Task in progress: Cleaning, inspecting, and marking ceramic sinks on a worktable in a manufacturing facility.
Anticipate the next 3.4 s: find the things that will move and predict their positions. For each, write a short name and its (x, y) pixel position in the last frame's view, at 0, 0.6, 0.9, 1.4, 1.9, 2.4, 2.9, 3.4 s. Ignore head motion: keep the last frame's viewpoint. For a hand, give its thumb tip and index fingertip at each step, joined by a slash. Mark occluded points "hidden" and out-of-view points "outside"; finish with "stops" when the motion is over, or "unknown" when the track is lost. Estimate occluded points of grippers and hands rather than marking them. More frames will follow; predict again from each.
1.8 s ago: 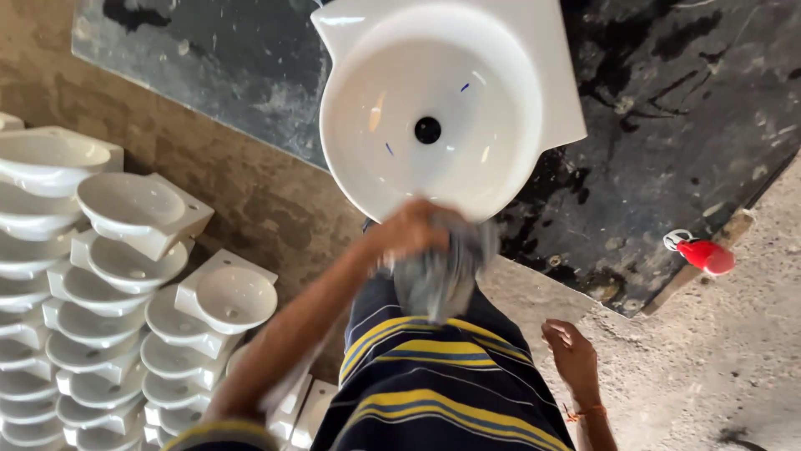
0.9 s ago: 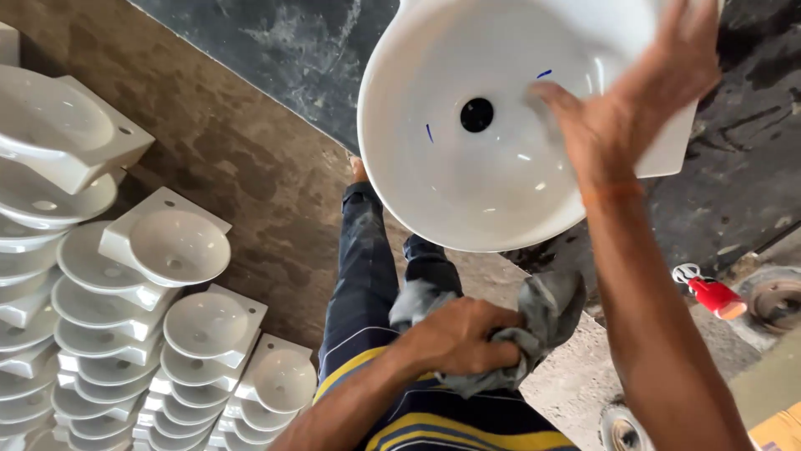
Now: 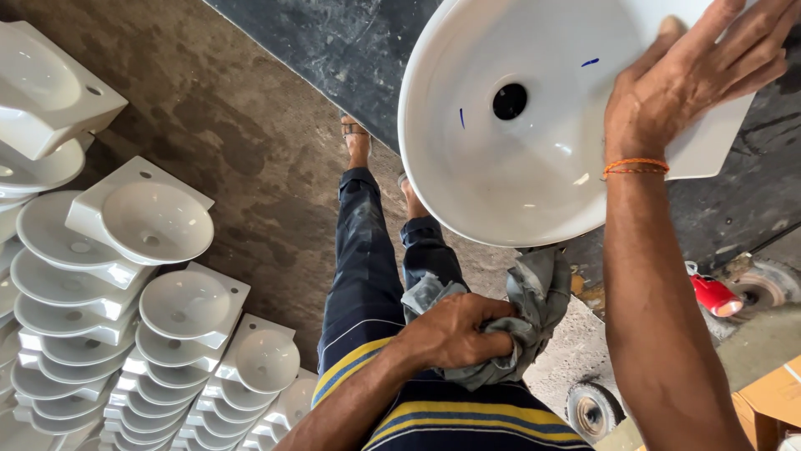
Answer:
white ceramic corner sink: (551, 106) (543, 103) (527, 85) (536, 92) (535, 63) (529, 62) (518, 85) (526, 111)
grey cleaning cloth: (501, 319) (464, 45) (553, 136) (534, 92) (533, 102) (537, 59) (347, 152) (590, 154)
left hand: (503, 341)/(515, 327) (489, 72)/(481, 20) (593, 131)/(581, 91) (561, 101)/(553, 69) (562, 110)/(559, 75) (560, 52)/(558, 25) (435, 193)/(432, 178) (587, 178)/(585, 143)
right hand: (655, 62)/(738, 2) (655, 109)/(722, 86) (663, 106)/(729, 83) (665, 109)/(720, 96) (667, 99)/(719, 84) (679, 97)/(720, 80) (701, 129)/(697, 86) (738, 345)/(720, 290)

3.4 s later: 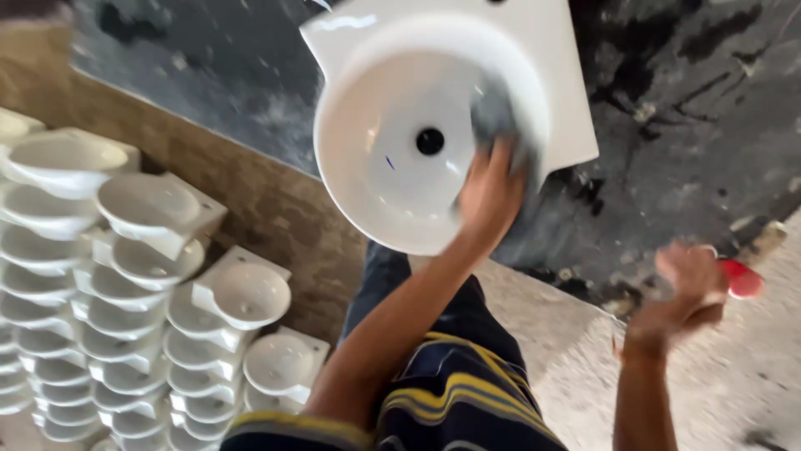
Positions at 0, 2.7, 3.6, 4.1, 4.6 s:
grey cleaning cloth: (501, 144) (525, 49) (264, 68) (544, 196) (220, 156)
black marker pen: hidden (776, 345) (630, 375) outside (537, 172)
left hand: (505, 165)/(494, 136) (553, 141)/(568, 132) (297, 67)/(276, 15) (562, 239)/(574, 200) (240, 129)/(220, 118)
right hand: (707, 296)/(690, 244) (781, 375)/(774, 369) (653, 361)/(669, 352) (789, 450)/(753, 424) (533, 169)/(526, 170)

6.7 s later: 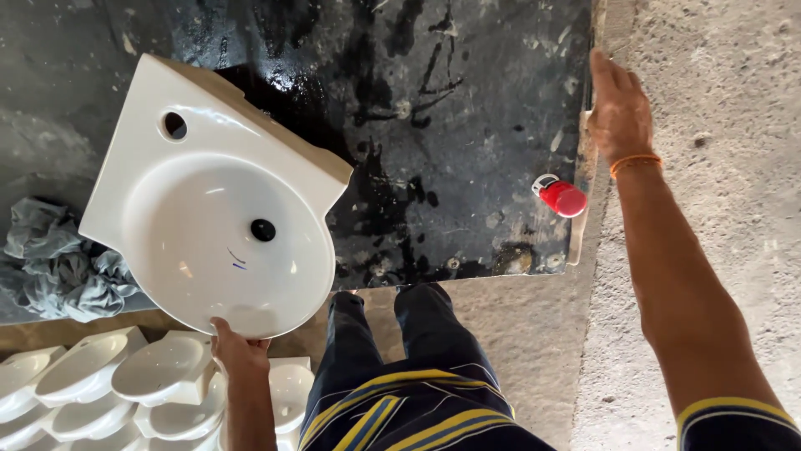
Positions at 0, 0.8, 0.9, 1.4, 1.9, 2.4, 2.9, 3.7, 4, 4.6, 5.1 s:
white ceramic corner sink: (219, 207) (209, 234) (209, 229) (197, 237) (251, 230) (278, 207) (312, 195) (282, 205) (266, 224) (249, 227) (225, 240)
black marker pen: (588, 85) hidden hidden hidden hidden (630, 64) stops
red-handled stamp: (559, 195) (559, 195) (559, 195) (564, 183) (452, 210) (438, 206) (432, 202) (475, 156) (563, 175) (642, 134) (642, 134)
left hand: (214, 317)/(221, 312) (201, 325)/(235, 302) (202, 323)/(236, 302) (207, 325)/(247, 316) (210, 309)/(233, 311) (208, 297)/(231, 299) (233, 276)/(248, 287) (202, 285)/(211, 314) (200, 283)/(222, 303) (232, 278)/(266, 270) (230, 284)/(258, 275)

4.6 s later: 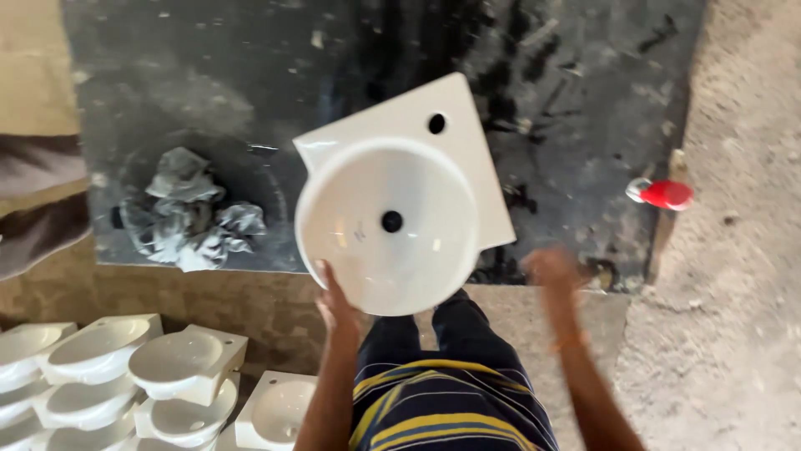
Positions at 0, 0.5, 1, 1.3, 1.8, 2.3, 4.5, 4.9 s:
white ceramic corner sink: (400, 200) (350, 219) (253, 194) (73, 296) stops
left hand: (321, 262)/(338, 267) (318, 267)/(331, 270) (290, 204)/(306, 200) (295, 331)/(308, 334) (301, 430)/(316, 429) (316, 442)/(331, 434) outside outside
right hand: (522, 264)/(538, 258) (395, 290)/(403, 271) (382, 177)/(383, 168) (385, 244)/(390, 253) (287, 346)/(305, 332) (297, 332)/(315, 313) (404, 290)/(409, 286) (342, 302)/(352, 288)

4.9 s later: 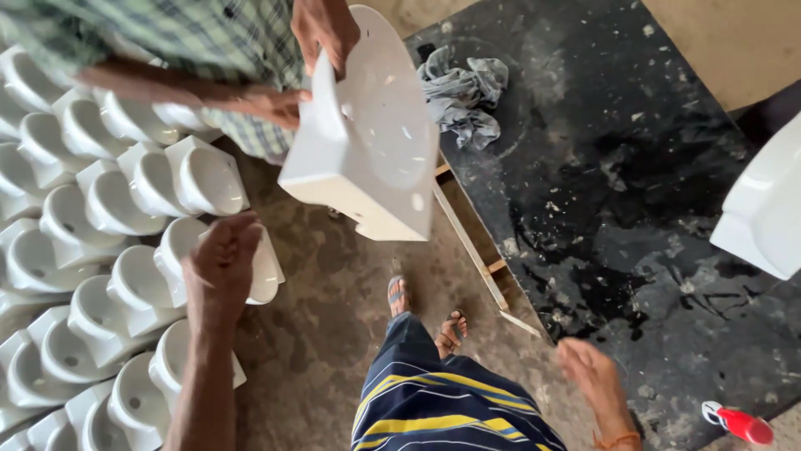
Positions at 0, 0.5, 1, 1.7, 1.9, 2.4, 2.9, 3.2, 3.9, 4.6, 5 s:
grey cleaning cloth: (461, 98) (461, 98) (461, 98) (461, 98) (461, 98) (461, 98) (461, 98) (461, 98) (461, 98) (461, 98) (481, 121)
white ceramic corner sink: (365, 132) (477, 203) (522, 219) (515, 210) (512, 218) (522, 223) (553, 219) (586, 217) (695, 245) (626, 283) (629, 265)
left hand: (255, 234)/(249, 222) (346, 261)/(347, 240) (422, 270)/(424, 251) (490, 139)/(557, 113) (486, 160)/(545, 157) (478, 171)/(512, 172) (502, 187)/(535, 190) (534, 194)/(561, 196) (593, 298)/(602, 293) (483, 172)/(483, 139) (425, 139)/(432, 129)
right hand: (564, 348)/(563, 344) (478, 226)/(527, 202) (537, 246)/(573, 221) (523, 239)/(554, 225) (518, 246)/(544, 229) (523, 253)/(549, 240) (525, 280)/(551, 272) (560, 269)/(587, 259) (670, 323)/(678, 315) (614, 378)/(610, 367) (586, 413)/(602, 414)

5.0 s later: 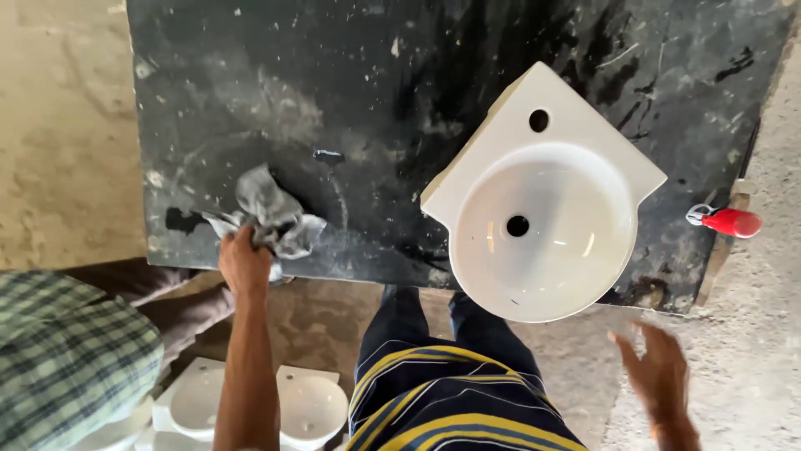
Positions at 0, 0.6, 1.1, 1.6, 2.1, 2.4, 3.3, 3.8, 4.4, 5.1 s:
grey cleaning cloth: (269, 219) (510, 135) (485, 132) (558, 281) (573, 250) (408, 222) (434, 303) (475, 212) (397, 274) (377, 339)
left hand: (260, 248)/(256, 230) (560, 132)/(532, 92) (501, 99)/(485, 69) (540, 251)/(538, 225) (568, 262)/(562, 230) (422, 231)/(439, 200) (453, 306)/(437, 293) (463, 235)/(462, 221) (389, 284)/(389, 252) (362, 352)/(358, 318)
right hand: (615, 339)/(630, 325) (645, 413)/(643, 403) (634, 433)/(628, 426) (621, 392)/(616, 389) (609, 405)/(606, 399) (606, 393)/(601, 389) (602, 383)/(597, 380) (601, 398)/(594, 394) (542, 340)/(545, 325) (408, 320)/(434, 254)

